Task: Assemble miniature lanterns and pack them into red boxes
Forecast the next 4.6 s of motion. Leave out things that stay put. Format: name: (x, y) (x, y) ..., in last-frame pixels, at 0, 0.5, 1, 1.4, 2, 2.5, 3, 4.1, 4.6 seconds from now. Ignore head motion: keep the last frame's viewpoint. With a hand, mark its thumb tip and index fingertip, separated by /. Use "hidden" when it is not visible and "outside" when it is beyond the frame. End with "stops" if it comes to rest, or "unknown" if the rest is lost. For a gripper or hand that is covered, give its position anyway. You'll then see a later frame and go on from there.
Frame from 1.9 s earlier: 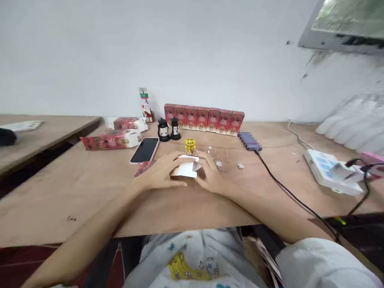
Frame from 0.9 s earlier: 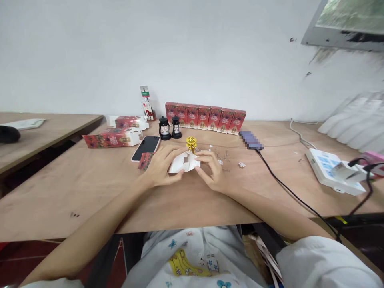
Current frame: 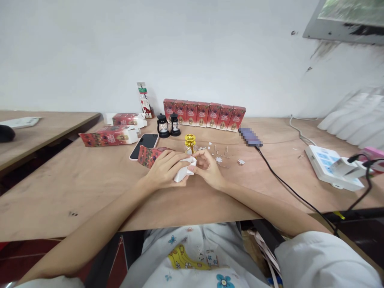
red cardboard box: (171, 164) (179, 169) (180, 155) (181, 151) (181, 155) (182, 155) (184, 164) (183, 158) (184, 157)
gold miniature lantern: (190, 143) (190, 143) (190, 143) (190, 143) (190, 143) (194, 147) (170, 133) (174, 134) (180, 141)
left hand: (187, 173)/(191, 166) (178, 181)/(180, 155) (148, 135)/(143, 133) (186, 164)/(171, 136) (182, 164)/(174, 134) (184, 167)/(170, 134) (186, 167)/(172, 134) (186, 166)/(172, 136) (186, 168)/(178, 132)
right hand: (189, 170)/(195, 159) (188, 186)/(183, 160) (190, 176)/(181, 173) (188, 180)/(181, 181) (194, 147)/(186, 128) (197, 152)/(196, 137) (186, 107)/(184, 108) (170, 142)/(178, 126) (185, 145)/(184, 143)

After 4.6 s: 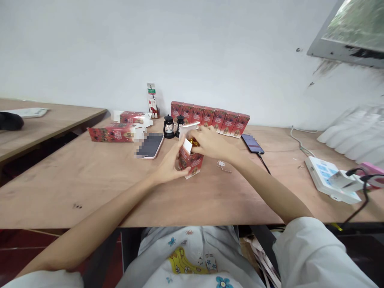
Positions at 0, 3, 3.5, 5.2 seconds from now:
red cardboard box: (191, 158) (195, 165) (193, 164) hidden
right hand: (192, 146)/(191, 145) (192, 158)/(182, 155) (189, 183)/(197, 147) (195, 181)/(186, 173)

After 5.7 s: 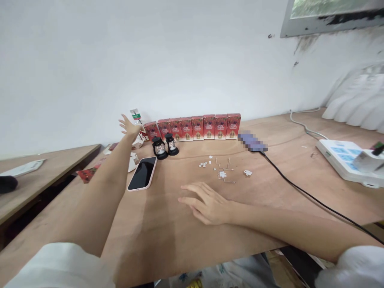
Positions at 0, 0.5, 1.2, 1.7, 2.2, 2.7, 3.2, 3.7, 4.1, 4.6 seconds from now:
black miniature lantern: (159, 148) (159, 148) (159, 148) (159, 148) (173, 160) (190, 174) (188, 173) (191, 174) stops
left hand: (147, 129)/(125, 114) (123, 109)/(119, 98) (112, 114)/(107, 110) (156, 138)/(155, 129) unknown
right hand: (194, 206)/(180, 199) (216, 213)/(204, 220) (217, 185)/(203, 168) (196, 185)/(184, 170) (208, 168)/(203, 162) (204, 168)/(203, 169) (205, 168)/(202, 167) (206, 163)/(206, 161) (198, 173)/(199, 172) (197, 173)/(199, 172)

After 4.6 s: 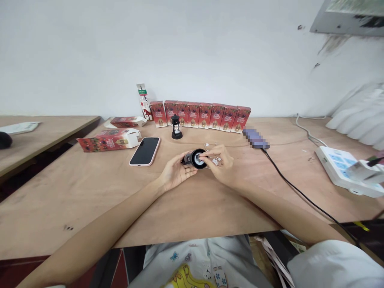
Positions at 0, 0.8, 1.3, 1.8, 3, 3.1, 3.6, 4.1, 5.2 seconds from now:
right hand: (202, 156)/(205, 156) (211, 155)/(206, 152) (214, 154)/(207, 152) (207, 152)/(207, 151) (208, 154)/(204, 152) (209, 153)/(205, 152) (202, 153)/(206, 148) (199, 156)/(203, 152) (199, 160)/(205, 148)

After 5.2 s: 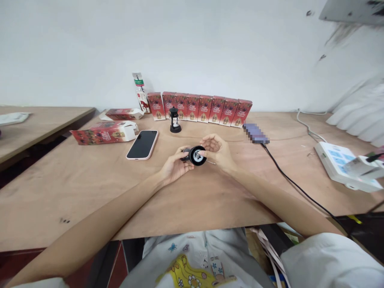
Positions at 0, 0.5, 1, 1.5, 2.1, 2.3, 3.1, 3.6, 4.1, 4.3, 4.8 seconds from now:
small white battery cover: (214, 156) (214, 156) (213, 154) (197, 149) (195, 150) (194, 150) (195, 149) (196, 149) (198, 151) (198, 151) (200, 154)
right hand: (197, 154)/(204, 141) (211, 152)/(208, 143) (212, 156)/(213, 157) (201, 152)/(202, 152) (200, 156)/(195, 159) (200, 155)/(195, 157) (200, 153)/(196, 155) (201, 155)/(196, 156) (196, 161)/(199, 159) (194, 164)/(199, 160) (197, 162)/(198, 154)

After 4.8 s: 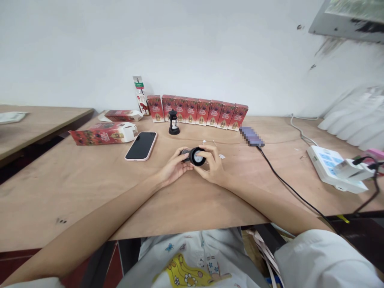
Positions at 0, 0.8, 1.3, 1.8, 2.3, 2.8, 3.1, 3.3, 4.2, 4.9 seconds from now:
black miniature lantern: (194, 156) (189, 151) (175, 143) (183, 150) (183, 150) (180, 149) (179, 150) (179, 149) (184, 151) (179, 151)
small white battery cover: (198, 156) (196, 151) (177, 142) (184, 150) (184, 150) (185, 150) (185, 150) (186, 150) (189, 152) (179, 152)
left hand: (191, 155)/(190, 149) (189, 155)/(184, 141) (174, 141)/(168, 144) (180, 148)/(176, 147) (181, 148)/(176, 147) (182, 150)/(174, 144) (183, 151)/(173, 143) (184, 152)/(173, 143) (185, 152)/(179, 144) (180, 150)/(177, 137)
right hand: (195, 163)/(196, 155) (195, 162)/(200, 146) (207, 139)/(206, 141) (203, 144)/(204, 143) (200, 142)/(204, 140) (188, 151)/(188, 153) (190, 151)/(188, 154) (190, 151)/(189, 154) (190, 155)/(193, 145) (209, 148)/(207, 138)

